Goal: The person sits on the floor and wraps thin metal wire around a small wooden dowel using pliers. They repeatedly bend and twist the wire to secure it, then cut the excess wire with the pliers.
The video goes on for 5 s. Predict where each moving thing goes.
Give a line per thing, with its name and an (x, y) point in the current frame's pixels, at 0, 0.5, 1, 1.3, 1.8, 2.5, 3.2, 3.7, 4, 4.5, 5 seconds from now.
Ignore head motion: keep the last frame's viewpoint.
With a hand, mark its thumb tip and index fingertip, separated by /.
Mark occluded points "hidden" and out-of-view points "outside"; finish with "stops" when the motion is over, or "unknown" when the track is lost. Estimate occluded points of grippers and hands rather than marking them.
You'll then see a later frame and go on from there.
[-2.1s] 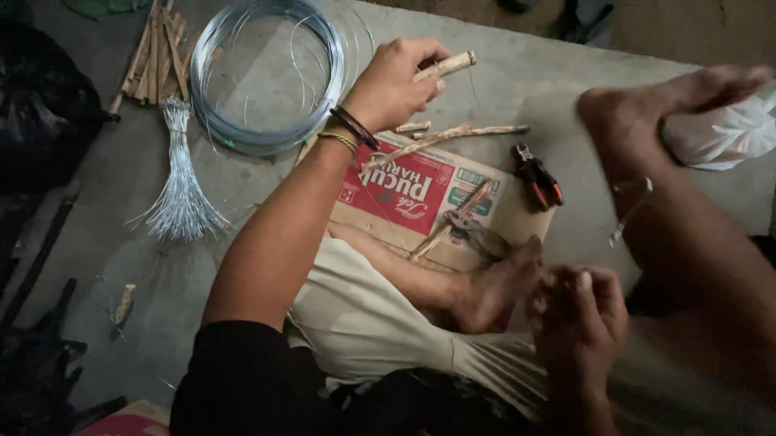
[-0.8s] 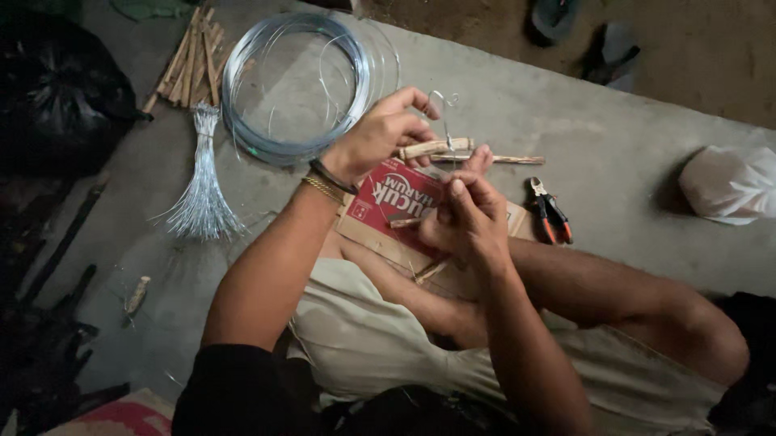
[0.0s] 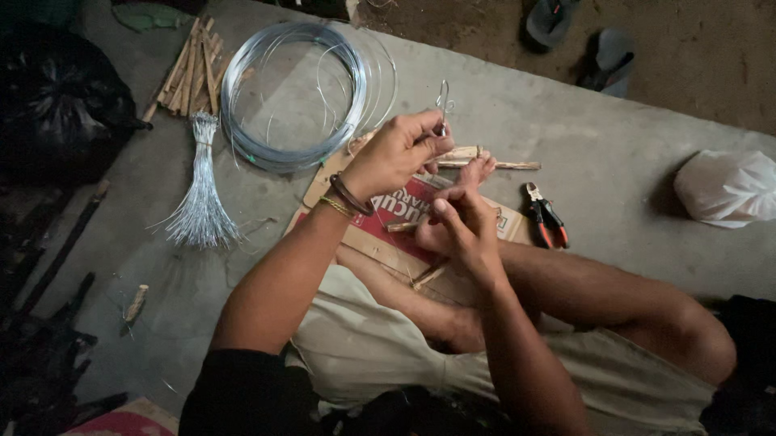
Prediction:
twisted wire hanger with hook: (443, 124) (443, 118) (433, 116) (440, 115) (438, 117) (449, 124) (433, 138) (439, 128) (438, 118) (438, 123) (450, 114)
left hand: (453, 141)/(441, 147) (451, 134)/(444, 141) (444, 132)/(442, 143) (452, 133)/(445, 144) (446, 132)/(444, 147) (453, 146)/(453, 147) (462, 150)/(455, 160) (464, 135)/(455, 148) (459, 126)/(448, 137) (460, 135)/(450, 146) (467, 150)/(461, 140)
right hand: (438, 204)/(439, 200) (443, 207)/(449, 191) (484, 184)/(484, 175) (443, 201)/(453, 185) (464, 186)/(459, 186) (502, 168)/(499, 162) (496, 172)/(491, 165) (488, 166)/(486, 156) (495, 161)/(492, 153) (491, 166)/(493, 160) (484, 164)/(484, 161)

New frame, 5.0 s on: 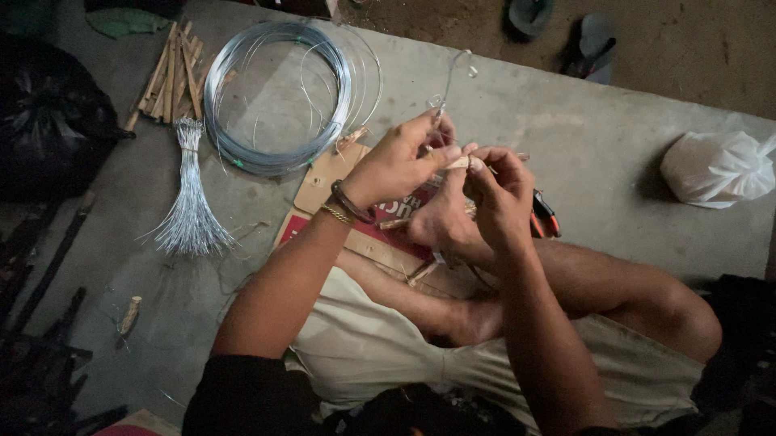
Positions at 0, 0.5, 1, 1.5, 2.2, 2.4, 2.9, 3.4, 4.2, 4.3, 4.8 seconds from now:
short pale wooden dowel: (449, 161) (451, 163) (455, 171) (452, 156) (455, 169) (458, 173) (460, 171) (459, 168) (461, 173) (458, 174) (467, 174)
twisted wire hanger with hook: (438, 114) (440, 112) (454, 107) (449, 98) (473, 123) (476, 123) (475, 123) (477, 131) (486, 133) stops
left hand: (456, 149)/(449, 140) (464, 144)/(463, 143) (463, 178)/(474, 152) (463, 162)/(476, 135) (465, 174)/(482, 149) (471, 174)/(480, 152) (473, 179)/(482, 156) (469, 176)/(481, 154) (477, 179)/(486, 157) (474, 178)/(487, 157) (488, 185)/(485, 158)
right hand: (473, 162)/(473, 159) (473, 179)/(472, 172) (475, 178)/(480, 174) (474, 190)/(479, 183) (496, 192)/(490, 185) (501, 168)/(489, 161) (493, 159)/(497, 156) (498, 173)/(498, 165) (489, 188)/(490, 186) (492, 175)/(492, 173) (498, 165)/(505, 160)

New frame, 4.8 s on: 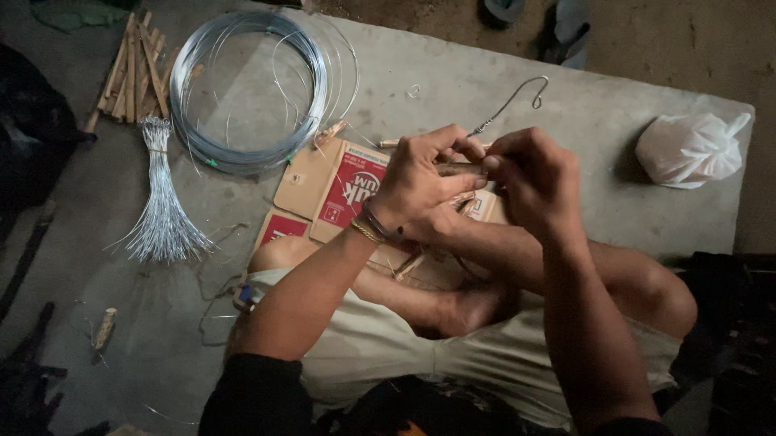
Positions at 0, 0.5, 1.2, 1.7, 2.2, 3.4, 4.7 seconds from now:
twisted wire hanger with hook: (480, 128) (482, 138) (480, 148) (490, 120) (503, 150) (516, 128) (503, 105)
left hand: (482, 180)/(477, 153) (483, 180)/(481, 156) (483, 159)/(480, 161) (483, 146)/(475, 145) (494, 163)/(493, 163) (501, 138)/(502, 132) (494, 111)/(491, 131)
right hand: (490, 159)/(497, 154) (497, 154)/(507, 153) (499, 150)/(507, 138) (482, 171)/(501, 155) (485, 169)/(493, 158) (481, 162)/(496, 150) (484, 161)/(493, 164)

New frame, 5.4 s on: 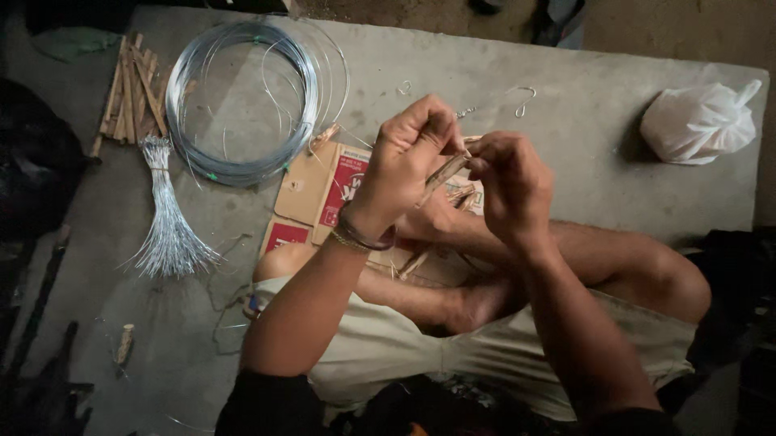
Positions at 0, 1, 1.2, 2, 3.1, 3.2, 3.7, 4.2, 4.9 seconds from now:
short pale wooden dowel: (444, 174) (450, 166) (449, 166) (446, 167) (445, 176) (445, 176) (442, 176) (425, 203) (437, 199)
twisted wire hanger with hook: (463, 114) (476, 113) (484, 118) (471, 116) (465, 118) (464, 119) (451, 107) (482, 135) (490, 128)
left hand: (450, 117)/(453, 140) (463, 117)/(464, 135) (471, 124)/(472, 138) (457, 118)/(463, 136) (455, 158)/(454, 139) (457, 156)/(455, 143) (446, 145)/(438, 140) (470, 138)/(477, 134) (483, 137)/(484, 132)
right hand: (474, 159)/(483, 155) (463, 171)/(485, 147) (456, 167)/(470, 144) (448, 172)/(463, 143) (456, 180)/(473, 158) (457, 181)/(472, 158) (457, 181)/(463, 162) (453, 184)/(450, 171) (440, 179)/(463, 156)

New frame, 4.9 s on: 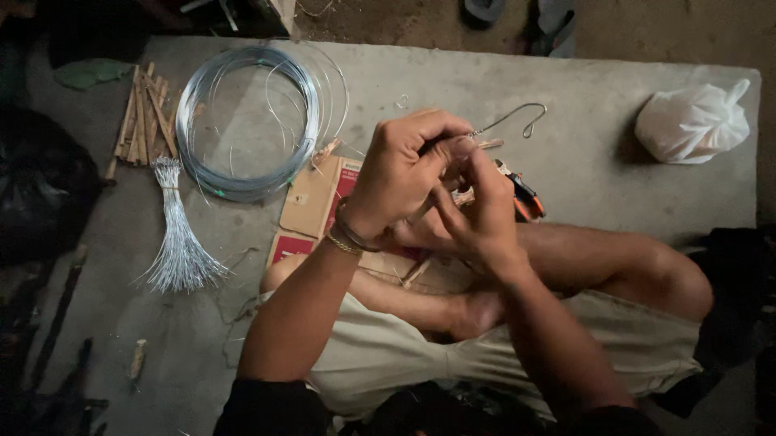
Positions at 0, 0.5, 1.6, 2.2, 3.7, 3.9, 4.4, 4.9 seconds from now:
short pale wooden dowel: (427, 203) (432, 204) (428, 197) hidden (417, 170) stops
twisted wire hanger with hook: (473, 133) (458, 138) (448, 128) (471, 126) (443, 112) (440, 113) (440, 124) (437, 126)
left hand: (466, 142)/(467, 138) (457, 144)/(457, 142) (449, 135)/(451, 136) (467, 136)/(468, 125) (375, 197)/(380, 182) (375, 197)/(377, 179) (380, 207)/(376, 185) (400, 216)/(386, 169)
right hand: (431, 185)/(452, 162) (450, 179)/(452, 166) (463, 182)/(455, 165) (442, 171)/(445, 121) (419, 172)/(415, 156) (419, 170)/(417, 158) (415, 175)/(424, 165) (415, 174)/(425, 163)

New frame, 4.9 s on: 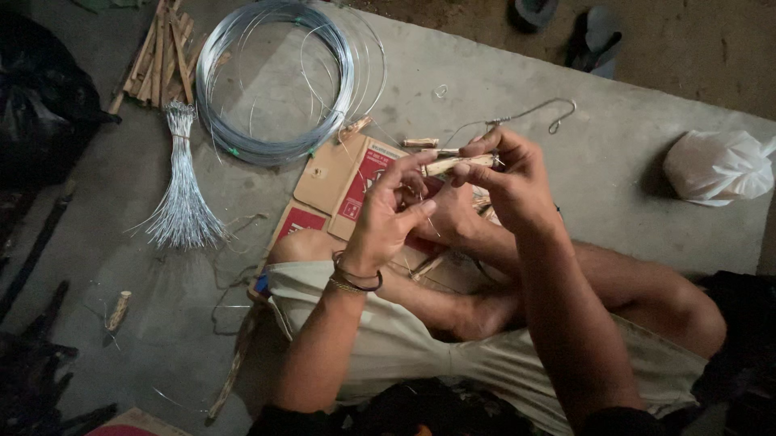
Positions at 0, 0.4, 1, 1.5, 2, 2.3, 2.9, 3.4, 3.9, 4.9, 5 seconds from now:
short pale wooden dowel: (460, 165) (460, 164) (458, 168) (461, 162) (451, 144) (458, 143) (463, 142) (462, 146) (467, 150) (473, 155) (467, 151)
twisted wire hanger with hook: (495, 121) (501, 124) (502, 138) (501, 133) (482, 93) (490, 93) (496, 94) (493, 94) (498, 100) (493, 111) (486, 113)
left hand: (436, 207)/(431, 156) (424, 180)/(431, 159) (424, 180)/(429, 163) (437, 175)/(431, 161) (423, 144)/(417, 139) (428, 140)/(422, 135) (432, 142)/(428, 137) (431, 146)/(428, 138) (434, 149)/(433, 145) stops
right hand: (460, 167)/(473, 157) (460, 166)/(470, 157) (461, 168)/(468, 159) (462, 163)/(472, 152) (494, 174)/(505, 157) (448, 202)/(447, 168) (435, 196)/(426, 183) (451, 199)/(441, 195) (456, 201)/(448, 196) (451, 230)/(442, 220) (475, 217)/(473, 189)

